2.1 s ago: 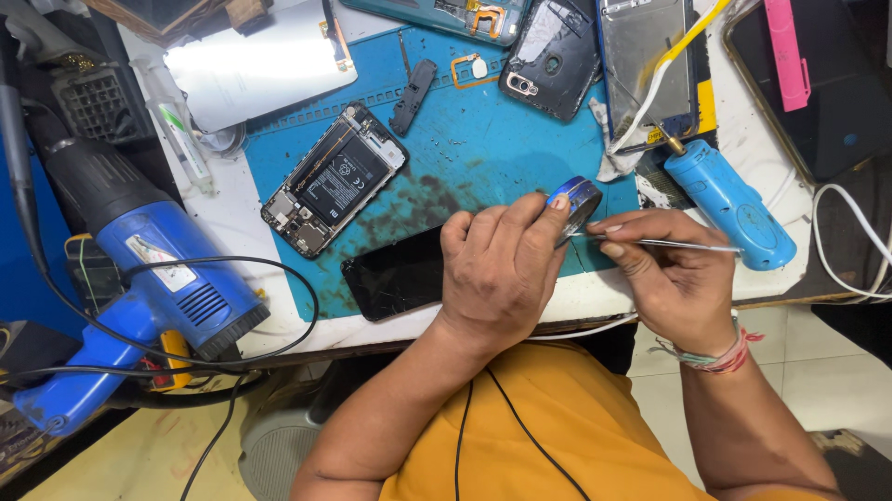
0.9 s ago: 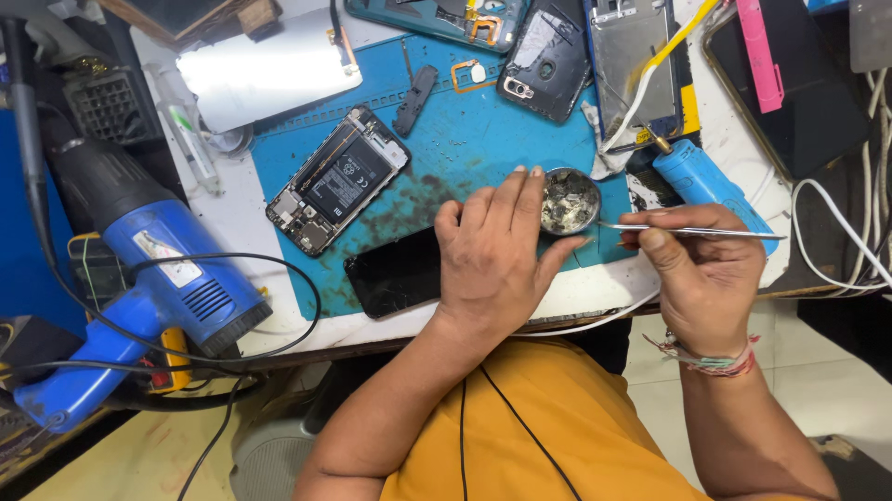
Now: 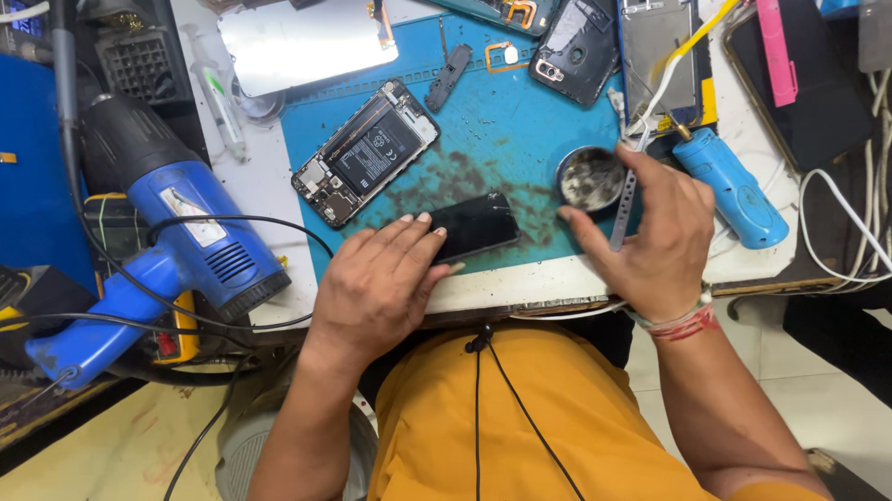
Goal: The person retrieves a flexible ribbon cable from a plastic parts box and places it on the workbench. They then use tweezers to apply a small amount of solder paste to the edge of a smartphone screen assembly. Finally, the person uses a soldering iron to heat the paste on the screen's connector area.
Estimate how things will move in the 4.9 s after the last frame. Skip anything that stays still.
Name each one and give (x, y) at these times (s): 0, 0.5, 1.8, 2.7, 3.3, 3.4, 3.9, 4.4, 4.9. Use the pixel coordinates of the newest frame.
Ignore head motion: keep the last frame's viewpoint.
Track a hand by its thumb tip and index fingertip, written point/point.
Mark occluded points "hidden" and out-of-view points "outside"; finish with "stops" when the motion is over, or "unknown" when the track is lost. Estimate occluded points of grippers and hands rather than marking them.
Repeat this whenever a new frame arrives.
small round blue tin: (591, 180) (707, 109) (694, 95) stops
curved metal tweezers: (626, 203) (766, 127) (541, 271) (524, 260) (508, 270) (510, 269) (521, 264) (538, 251) (791, 152)
black smartphone screen assembly: (457, 234) (454, 216) (446, 206) (443, 199) (441, 198) (441, 198) (441, 197) (444, 200) (456, 202)
left hand: (450, 262)/(439, 228) (458, 222)/(453, 188) (453, 225)/(439, 199) (456, 225)/(442, 200) (455, 224)/(441, 199) (456, 224)/(441, 198) (456, 224)/(442, 198) (459, 226)/(444, 199) (460, 227)/(453, 205)
right hand: (579, 211)/(638, 152) (687, 151)/(767, 93) (510, 265)/(524, 252) (496, 239)/(503, 232) (493, 249)/(485, 242) (498, 247)/(489, 244) (507, 242)/(499, 246) (516, 237)/(532, 230) (763, 146)/(796, 127)

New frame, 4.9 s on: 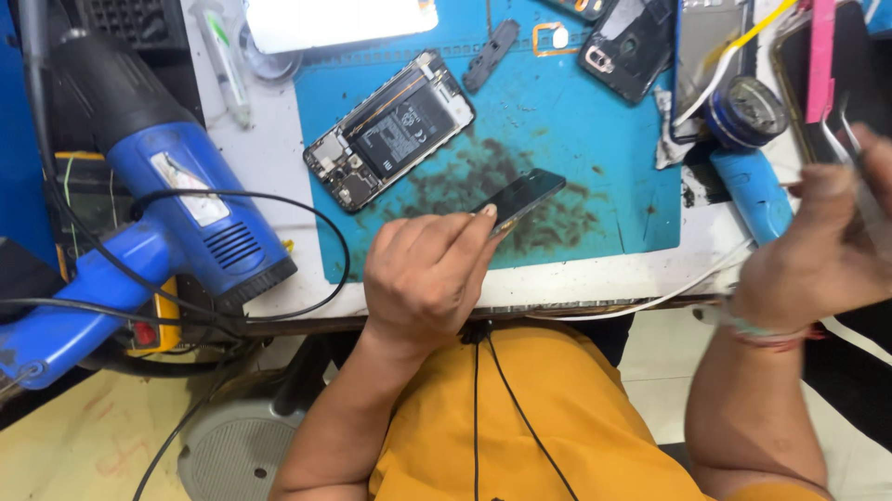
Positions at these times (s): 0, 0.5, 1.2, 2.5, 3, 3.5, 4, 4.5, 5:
small round blue tin: (746, 113) (746, 113) (735, 105) (621, 209) (619, 207) (617, 204) (616, 200) (621, 191) (621, 191)
curved metal tweezers: (857, 181) (887, 125) (875, 156) (691, 259) (687, 252) (684, 256) (675, 255) (712, 276) (716, 266)
black smartphone screen assembly: (502, 209) (491, 208) (474, 218) stops
left hand: (494, 232)/(491, 209) (506, 256)/(498, 216) (777, 157)/(747, 48) (625, 242)/(635, 173) (620, 243)/(634, 169) (618, 243)/(631, 165) (622, 240)/(625, 159) (648, 261)/(647, 185) (608, 277)/(600, 247)
right hand: (829, 172)/(865, 154) (843, 114)/(865, 110) (820, 132)/(844, 127) (649, 247)/(666, 234) (645, 244)/(660, 225) (640, 245)/(651, 232) (647, 239)/(648, 226) (667, 254)/(693, 243) (677, 246)/(705, 237)

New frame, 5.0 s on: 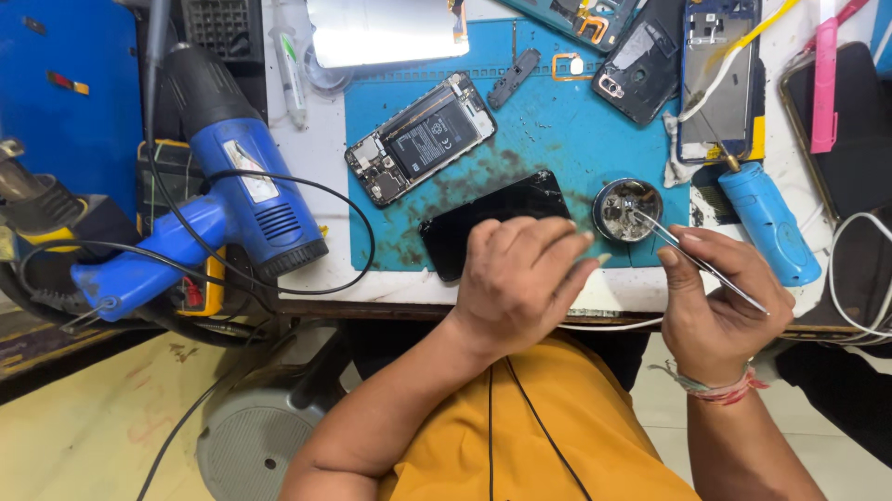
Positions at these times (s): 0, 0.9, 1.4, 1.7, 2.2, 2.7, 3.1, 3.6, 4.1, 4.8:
curved metal tweezers: (700, 262) (622, 285) (586, 251) (578, 246) (590, 256) (567, 256) (538, 256) (553, 246) (564, 251) (656, 251)
black smartphone screen assembly: (491, 223) (497, 206) (490, 195) (487, 192) (484, 191) (479, 192) (477, 191) (472, 191) (466, 191) (477, 216)
left hand: (598, 264)/(590, 235) (484, 241)/(479, 212) (482, 229)/(475, 203) (481, 228)/(472, 202) (480, 226)/(472, 202) (479, 229)/(472, 202) (478, 228)/(472, 203) (480, 229)/(473, 202) (482, 228)/(474, 201) (604, 252)/(598, 171)
right hand: (665, 244)/(690, 235) (585, 267)/(599, 251) (545, 231)/(558, 223) (536, 222)/(546, 217) (562, 241)/(574, 226) (538, 256)/(548, 242) (510, 266)/(519, 243) (507, 270)/(524, 242) (518, 278)/(537, 248) (611, 284)/(634, 241)

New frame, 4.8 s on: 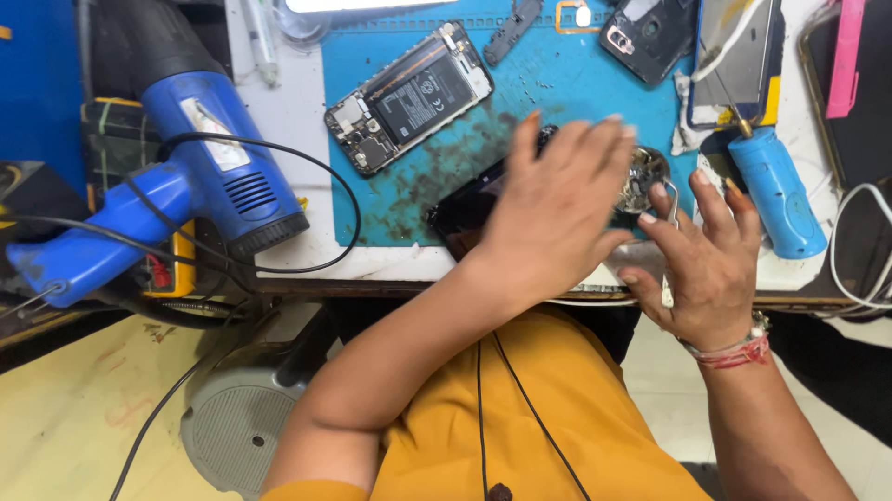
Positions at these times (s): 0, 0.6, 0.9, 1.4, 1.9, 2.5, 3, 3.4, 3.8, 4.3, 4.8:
small round blue tin: (640, 181) (646, 177) (647, 178) (652, 178) (660, 173) (660, 173) (660, 173) (818, 109) (808, 98) (790, 107) (790, 107)
curved metal tweezers: (670, 230) (703, 245) (732, 232) (775, 212) (726, 294) (717, 312) (752, 136) (856, 123) (836, 121) (782, 232) (650, 219)
black smartphone screen assembly: (485, 199) (485, 199) (485, 199) (485, 199) (485, 199) (485, 199) (485, 199) (529, 194) (532, 186) (395, 91) (486, 167)
left hand: (618, 231)/(616, 143) (623, 209)/(636, 129) (626, 213)/(635, 131) (630, 212)/(640, 131) (641, 251)/(652, 217) (585, 281)/(593, 237) (532, 266)/(513, 195) (515, 259)/(494, 175) (484, 225)/(487, 181) (347, 151)/(333, 132) (453, 201)/(449, 177)
right hand: (621, 264)/(647, 218) (696, 248)/(689, 206) (719, 240)/(713, 217) (741, 189)/(732, 200) (684, 276)/(696, 256) (700, 323)/(728, 280) (633, 209)/(714, 150) (790, 151)/(879, 106) (773, 151)/(861, 101) (734, 185)/(743, 166) (615, 218)/(618, 184)

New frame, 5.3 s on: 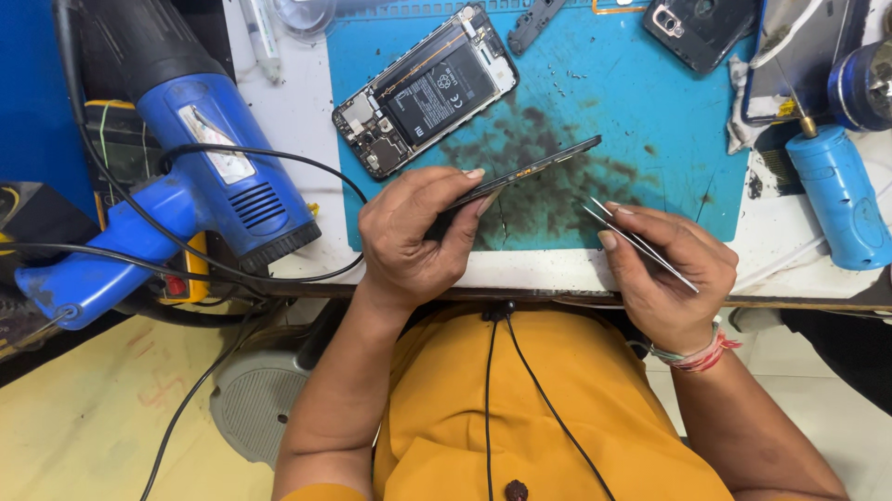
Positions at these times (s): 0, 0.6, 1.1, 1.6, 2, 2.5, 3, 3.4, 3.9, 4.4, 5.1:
curved metal tweezers: (643, 246) (658, 233) (700, 215) (655, 169) (645, 151) (642, 147) (647, 147) (681, 158) (644, 212) stops
black smartphone screen assembly: (505, 178) (493, 175) (478, 181) (441, 163) (425, 138) (427, 126) (437, 118) (437, 110) (465, 122) (462, 125) (468, 119)
left hand: (487, 197)/(475, 175) (486, 193)/(468, 164) (515, 197)/(508, 165) (518, 190)/(497, 180) (500, 196)/(511, 188) (503, 194)/(523, 183) stops
right hand: (609, 233)/(621, 211) (628, 217)/(642, 207) (675, 206)/(681, 193) (618, 179)/(626, 149) (608, 167)/(611, 141) (605, 167)/(606, 141) (607, 167)/(609, 140) (629, 164)/(649, 133) (603, 209)/(617, 189) stops

